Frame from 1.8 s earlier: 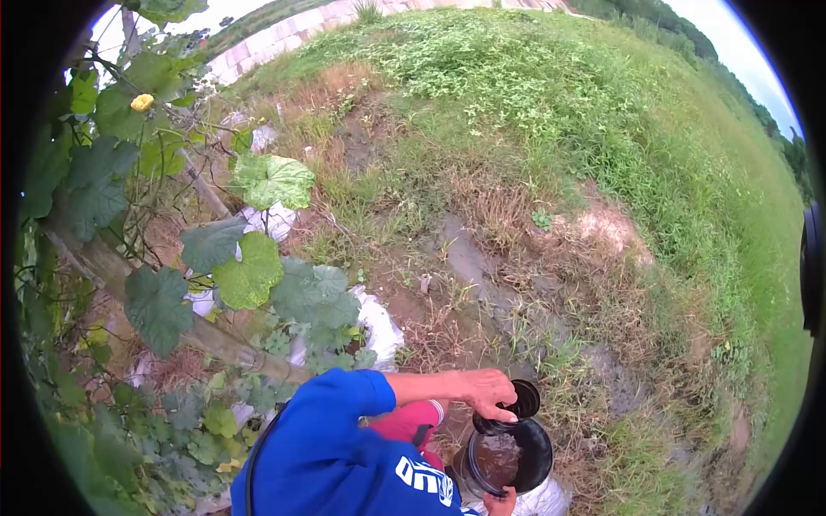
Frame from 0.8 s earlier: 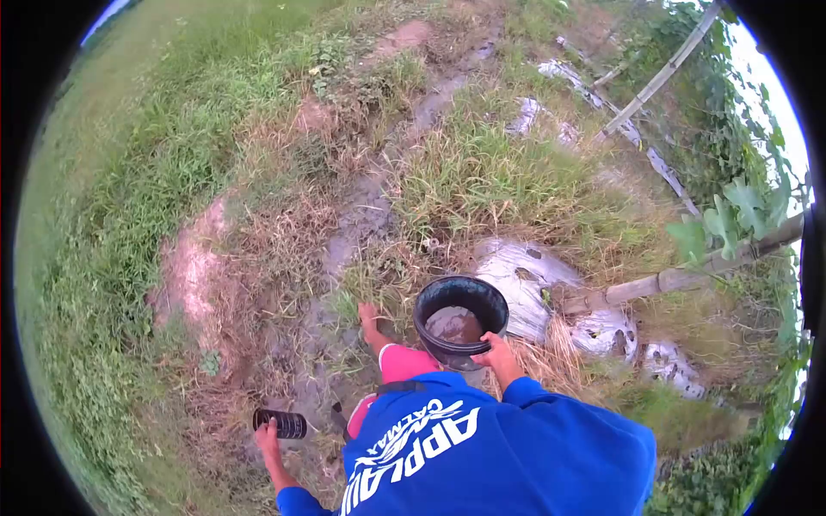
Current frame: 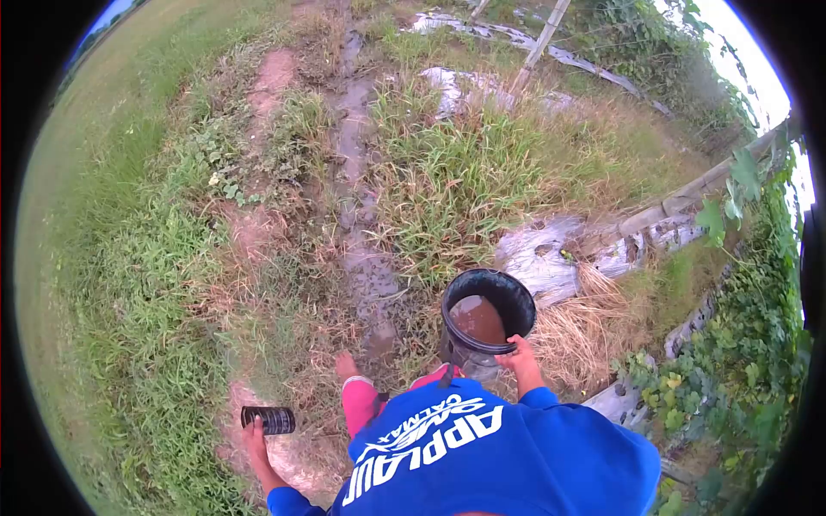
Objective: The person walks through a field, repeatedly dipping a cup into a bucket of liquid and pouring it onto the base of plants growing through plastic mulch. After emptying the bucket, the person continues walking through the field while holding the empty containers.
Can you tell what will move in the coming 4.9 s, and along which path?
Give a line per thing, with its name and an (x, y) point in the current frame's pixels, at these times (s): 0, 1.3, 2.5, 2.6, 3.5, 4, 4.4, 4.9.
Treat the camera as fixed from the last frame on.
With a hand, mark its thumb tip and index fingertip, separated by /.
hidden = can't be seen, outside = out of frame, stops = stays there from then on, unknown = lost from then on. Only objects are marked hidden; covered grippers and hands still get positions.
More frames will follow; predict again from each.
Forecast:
black plastic bucket: (487, 317) (454, 202) (403, 78) (403, 79) (404, 53) (393, 21) (403, 28) (444, 24)
black ribbed cup: (268, 419) (281, 147) (277, 49) (283, 39) (329, 8) (347, 4) outside outside
left hand: (256, 419)/(261, 434) (281, 139)/(271, 152) (277, 44)/(269, 52) (282, 35)/(274, 42) (331, 5)/(323, 8) (349, 1)/(343, 4) outside outside
right hand: (508, 342)/(505, 342) (448, 226)/(459, 230) (400, 82)/(410, 85) (398, 85)/(408, 83) (396, 49)/(396, 58) (378, 13)/(386, 19) (385, 21)/(392, 25) (434, 17)/(433, 23)

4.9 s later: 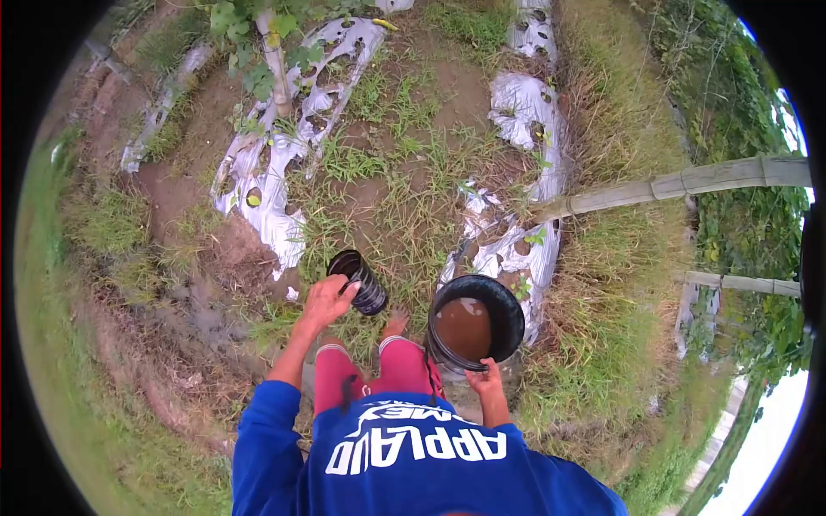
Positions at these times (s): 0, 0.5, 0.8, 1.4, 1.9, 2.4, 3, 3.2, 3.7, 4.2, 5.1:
black plastic bucket: (475, 324) (405, 252) (340, 238) (275, 237) (294, 226) (317, 216) (335, 200) (342, 188) (363, 152) (395, 134) (390, 68)
black ribbed cup: (359, 284) (410, 252) (371, 266) (331, 256) (304, 231) (247, 210) (245, 226) (244, 226) (255, 176) (266, 137) (325, 77)
left hand: (356, 287)/(342, 291) (410, 243)/(401, 254) (361, 249)/(362, 258) (321, 241)/(321, 257) (314, 236)/(312, 243) (255, 215)/(252, 222) (248, 217)/(245, 222) (248, 221)/(245, 226) (257, 169)/(254, 176) (269, 132)/(265, 139) (325, 71)/(322, 77)
right hand: (481, 360)/(479, 357) (443, 280)/(449, 276) (379, 259)/(390, 256) (307, 238)/(313, 238) (324, 227)/(335, 224) (344, 221)/(348, 221) (363, 203)/(365, 202) (372, 188)/(375, 188) (392, 156)/(395, 157) (422, 139)/(424, 141) (415, 67)/(418, 71)

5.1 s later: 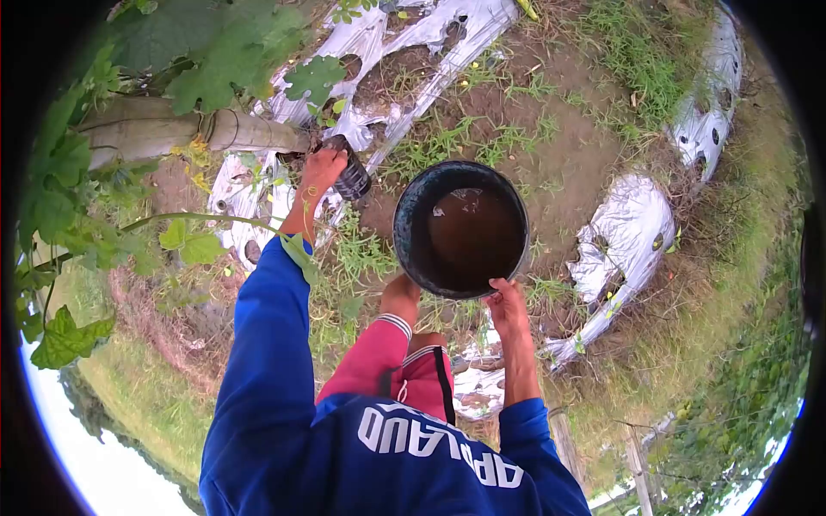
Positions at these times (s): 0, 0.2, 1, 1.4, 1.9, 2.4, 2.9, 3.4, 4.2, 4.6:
black plastic bucket: (461, 230) (464, 203) (548, 135) (573, 65) (554, 33) (572, 23) (590, 38) (576, 51) (558, 48) (566, 41)
black ribbed cup: (345, 169) (337, 159) (412, 148) (448, 59) (440, 25) (554, 27) (534, 103) (540, 72) outside outside
left hand: (345, 157)/(341, 158) (340, 140)/(332, 143) (410, 137)/(397, 156) (450, 45)/(440, 57) (439, 7)/(430, 19) (558, 34)/(551, 35) (547, 88)/(538, 93) (555, 79)/(543, 80) outside outside
right hand: (494, 282)/(499, 274) (506, 252)/(511, 249) (595, 163)/(588, 162) (618, 88)/(609, 92) (595, 53)/(591, 58) (599, 40)/(599, 52) (609, 56)/(611, 67) (603, 75)/(606, 85) (588, 68)/(594, 73) (598, 59)/(602, 70)

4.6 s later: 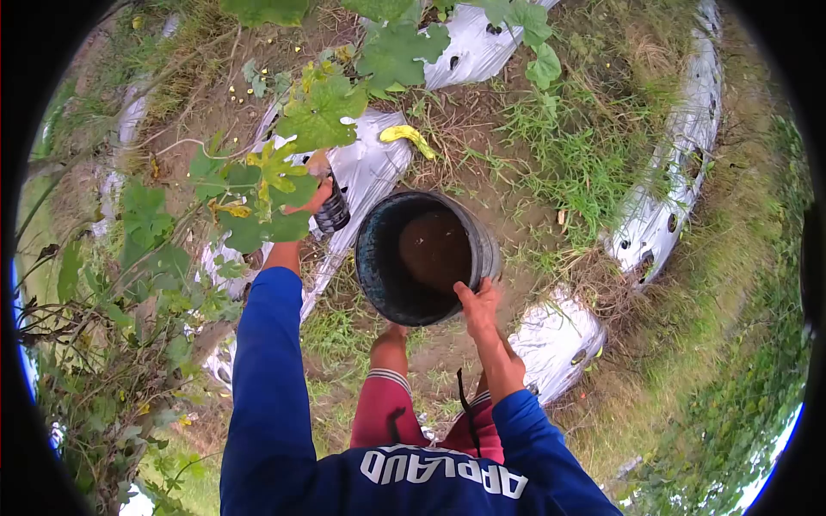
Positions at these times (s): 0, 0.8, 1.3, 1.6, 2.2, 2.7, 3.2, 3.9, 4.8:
black plastic bucket: (426, 258) (575, 194) (613, 110) (610, 78) (607, 52) (615, 61) (627, 68) (683, 107) (676, 60)
black ribbed cup: (327, 203) (468, 177) (506, 62) (482, 38) (526, 17) outside (575, 65) (651, 25) (638, 6)
left hand: (331, 183)/(320, 186) (473, 176)/(453, 189) (513, 51)/(499, 59) (485, 19)/(471, 27) (531, 7)/(514, 11) outside (576, 59)/(568, 66) (655, 28)/(648, 26) (642, 9)/(636, 6)
right hand: (458, 285)/(469, 285) (601, 215)/(599, 218) (641, 132)/(638, 137) (647, 103)/(643, 109) (635, 70)/(629, 74) (643, 81)/(638, 85) (643, 85)/(640, 93) (698, 131)/(695, 136) (698, 84)/(696, 90)

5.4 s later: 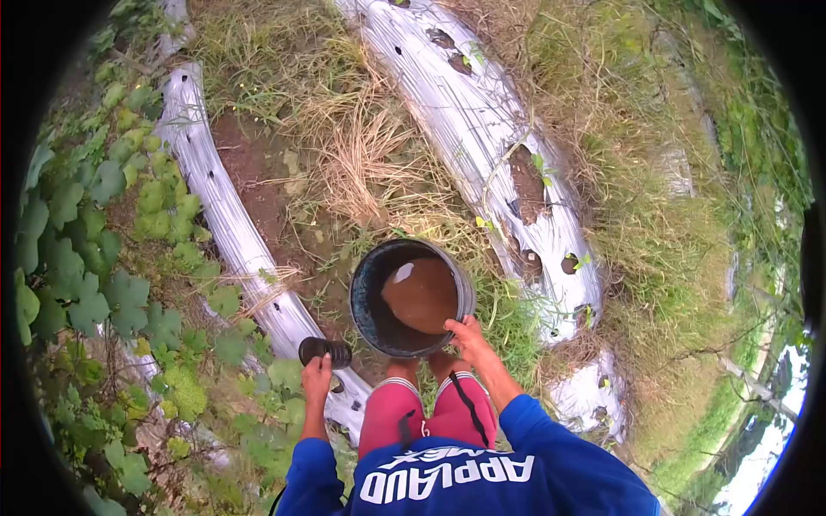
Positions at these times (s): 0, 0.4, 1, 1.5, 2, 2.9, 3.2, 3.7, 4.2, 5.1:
black plastic bucket: (412, 297) (484, 315) (526, 335) (520, 343) (534, 358) (560, 408) (557, 434) (546, 468) (553, 467) (583, 467)
black ribbed cup: (325, 352) (358, 344) (396, 334) (426, 329) (479, 314) (538, 305) (567, 367) (575, 423) (598, 416) (602, 437)
left hand: (328, 356)/(324, 366) (357, 348)/(347, 358) (397, 337)/(378, 346) (427, 333)/(406, 339) (479, 318)/(462, 319) (540, 311)/(530, 302) (568, 372)/(562, 364) (576, 428)/(572, 419) (604, 418)/(600, 411) (604, 441)/(602, 433)
right hand: (446, 322)/(446, 319) (500, 341)/(504, 339) (533, 369)/(531, 367) (520, 373)/(519, 373) (526, 390)/(523, 389) (545, 439)/(542, 436) (541, 456)/(538, 452) (533, 484)/(530, 483) (543, 488)/(540, 487) (573, 487)/(571, 485)

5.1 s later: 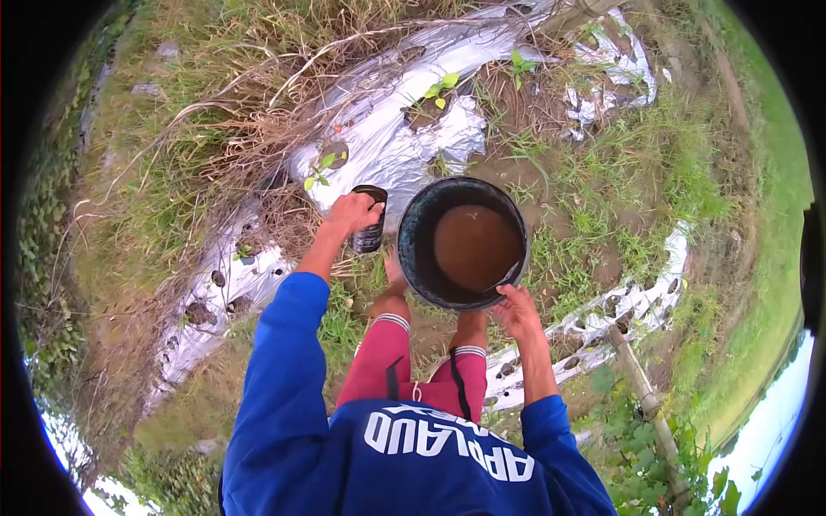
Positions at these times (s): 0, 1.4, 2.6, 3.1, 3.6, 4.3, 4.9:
black plastic bucket: (463, 244) (626, 245) (618, 200) (611, 202) (640, 207) (684, 174) (699, 160)
black ribbed cup: (368, 219) (574, 256) (606, 195) (531, 125) (521, 108) (640, 94) (660, 74)
left hand: (380, 208)/(369, 209) (581, 240)/(565, 246) (613, 219)/(603, 218) (542, 136)/(527, 137) (532, 108)/(517, 111) (646, 96)/(635, 97) (666, 72)/(655, 75)
right hand: (503, 287)/(505, 280) (650, 283)/(644, 277) (655, 226)/(646, 227) (646, 233)/(633, 234) (674, 241)/(661, 243) (711, 210)/(697, 212) (721, 190)/(709, 192)

